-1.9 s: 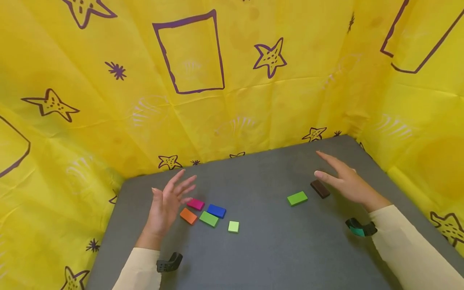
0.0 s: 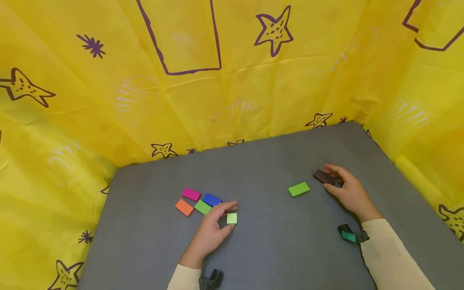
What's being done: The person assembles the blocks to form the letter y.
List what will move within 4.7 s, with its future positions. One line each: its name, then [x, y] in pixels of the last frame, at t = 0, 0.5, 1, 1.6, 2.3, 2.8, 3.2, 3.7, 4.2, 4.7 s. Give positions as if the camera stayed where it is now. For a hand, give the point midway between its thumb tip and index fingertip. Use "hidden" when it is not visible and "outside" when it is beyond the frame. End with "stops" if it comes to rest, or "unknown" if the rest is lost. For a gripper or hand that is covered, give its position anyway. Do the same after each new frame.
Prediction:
small light green cube: [232, 218] [231, 214] [233, 213] [233, 209] [234, 197] [237, 189] [243, 183] stops
dark brown block: [324, 178] [324, 177] [326, 175] [326, 172] [316, 166] [298, 165] [278, 167] [266, 165] [259, 178] [257, 181]
left hand: [234, 215] [232, 215] [233, 215] [233, 209] [234, 199] [237, 190] [241, 185] [242, 181] [241, 184] [243, 185]
right hand: [324, 175] [323, 177] [325, 175] [324, 173] [315, 168] [296, 167] [276, 170] [263, 167] [254, 178] [254, 181]

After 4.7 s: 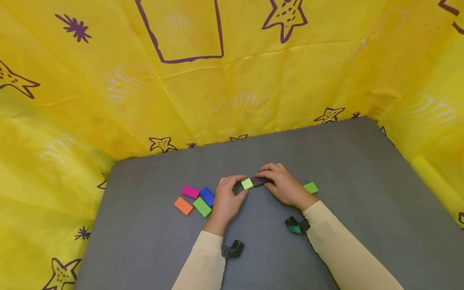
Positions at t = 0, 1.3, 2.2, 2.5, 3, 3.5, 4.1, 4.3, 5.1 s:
left hand: [245, 185] [248, 187] [247, 186] [247, 186] [248, 186] [230, 171] [201, 172] [196, 171] [251, 185]
right hand: [258, 181] [257, 175] [256, 175] [256, 175] [256, 173] [264, 163] [280, 156] [288, 153] [312, 168]

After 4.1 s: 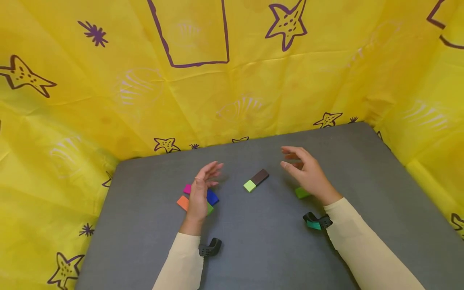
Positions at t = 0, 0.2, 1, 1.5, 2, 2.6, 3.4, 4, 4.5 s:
green rectangular block: [302, 193] [302, 193] [302, 193] [302, 193] [305, 189] [307, 187] [305, 180] [297, 163] [282, 160]
left hand: [205, 170] [201, 169] [253, 183] [261, 193] [261, 196] [260, 197] unknown
right hand: [280, 156] [288, 154] [311, 168] [306, 186] [300, 189] [304, 188] [302, 182] [294, 164] [280, 160]

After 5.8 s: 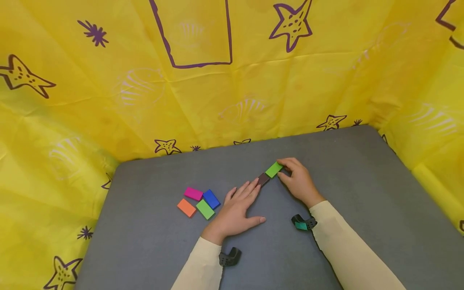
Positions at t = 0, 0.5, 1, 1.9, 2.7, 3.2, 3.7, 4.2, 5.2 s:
right hand: [276, 167] [275, 168] [275, 168] [275, 167] [264, 179] [251, 202] [247, 210] [248, 210] unknown

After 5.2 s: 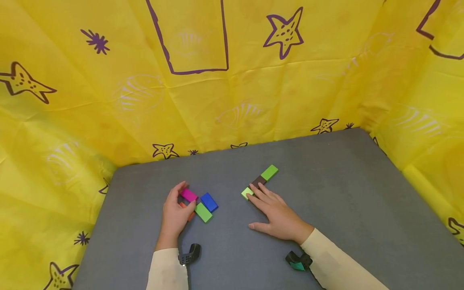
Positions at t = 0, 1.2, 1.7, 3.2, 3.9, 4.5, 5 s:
magenta block: [189, 195] [188, 190] [190, 188] [201, 182] [214, 178] [227, 178] [233, 174]
left hand: [186, 192] [184, 190] [186, 188] [198, 181] [212, 177] [224, 177] [230, 174]

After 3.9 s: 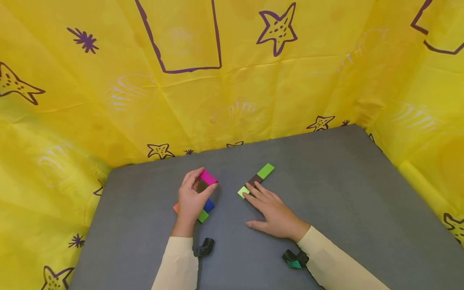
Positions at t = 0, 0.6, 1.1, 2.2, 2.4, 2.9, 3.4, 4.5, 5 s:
magenta block: [208, 178] [221, 178] [228, 175] [234, 179] stops
left hand: [207, 177] [220, 176] [226, 173] [232, 179] stops

